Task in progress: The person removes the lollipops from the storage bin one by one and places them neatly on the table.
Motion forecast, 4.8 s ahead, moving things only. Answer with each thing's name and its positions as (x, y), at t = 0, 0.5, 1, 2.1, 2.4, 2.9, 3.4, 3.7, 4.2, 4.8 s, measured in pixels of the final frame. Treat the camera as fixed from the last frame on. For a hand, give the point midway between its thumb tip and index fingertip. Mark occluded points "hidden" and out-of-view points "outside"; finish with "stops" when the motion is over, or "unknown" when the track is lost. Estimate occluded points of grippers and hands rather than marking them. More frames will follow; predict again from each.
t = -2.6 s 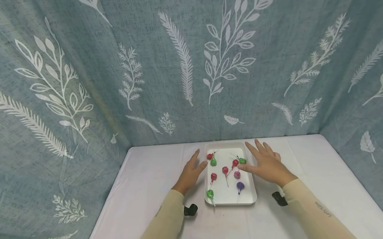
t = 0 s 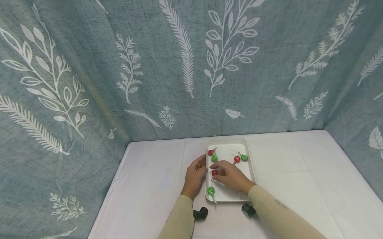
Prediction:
red lollipop: (215, 173) (215, 175) (212, 176) (215, 172) (218, 169) (222, 164) (231, 159) (237, 154) (245, 151) (257, 147)
right hand: (204, 170) (206, 172) (205, 174) (205, 172) (207, 168) (212, 164) (220, 157) (227, 152) (234, 149) (246, 145)

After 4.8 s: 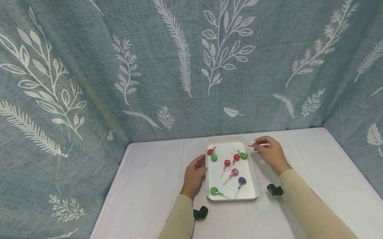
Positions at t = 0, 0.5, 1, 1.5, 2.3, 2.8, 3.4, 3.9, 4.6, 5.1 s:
red lollipop: (256, 144) (265, 143) (265, 145) (266, 145) stops
right hand: (245, 142) (254, 141) (255, 143) (257, 143) (256, 144) (258, 144) (259, 139) (248, 134) (230, 140) (221, 142)

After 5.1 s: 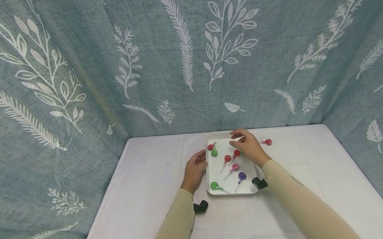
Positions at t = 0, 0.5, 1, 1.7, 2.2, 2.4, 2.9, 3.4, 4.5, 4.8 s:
green lollipop: (214, 153) (214, 153) (214, 153) (214, 153) (213, 154) (213, 154) (216, 151) (218, 148) (223, 143) (226, 143)
right hand: (222, 137) (215, 138) (210, 141) (205, 149) (204, 153) (203, 155) (205, 152) (206, 149) (214, 143) (216, 143)

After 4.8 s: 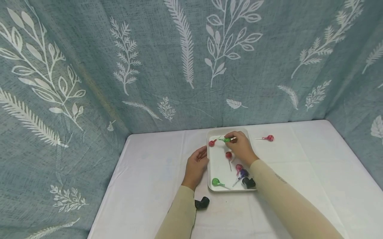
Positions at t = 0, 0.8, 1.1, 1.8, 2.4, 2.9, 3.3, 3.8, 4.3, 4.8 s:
green lollipop: (227, 140) (233, 138) (235, 137) (241, 134) (250, 134) (258, 135) (264, 136) (271, 137) (272, 141) (272, 142)
right hand: (217, 140) (225, 137) (226, 136) (231, 133) (240, 133) (248, 133) (254, 133) (261, 136) (261, 139) (262, 139)

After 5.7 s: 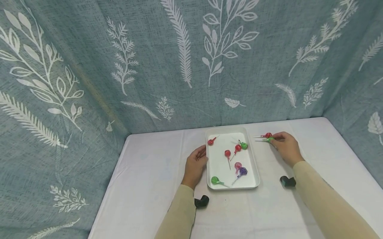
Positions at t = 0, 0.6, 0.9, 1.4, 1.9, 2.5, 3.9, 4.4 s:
right hand: (261, 138) (262, 137) (262, 138) (262, 136) (263, 134) (258, 132) (235, 128) (227, 129)

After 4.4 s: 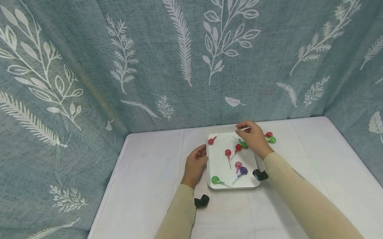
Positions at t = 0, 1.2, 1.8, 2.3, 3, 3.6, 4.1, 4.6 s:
right hand: (228, 128) (216, 137) (209, 139) (206, 140) (203, 142) stops

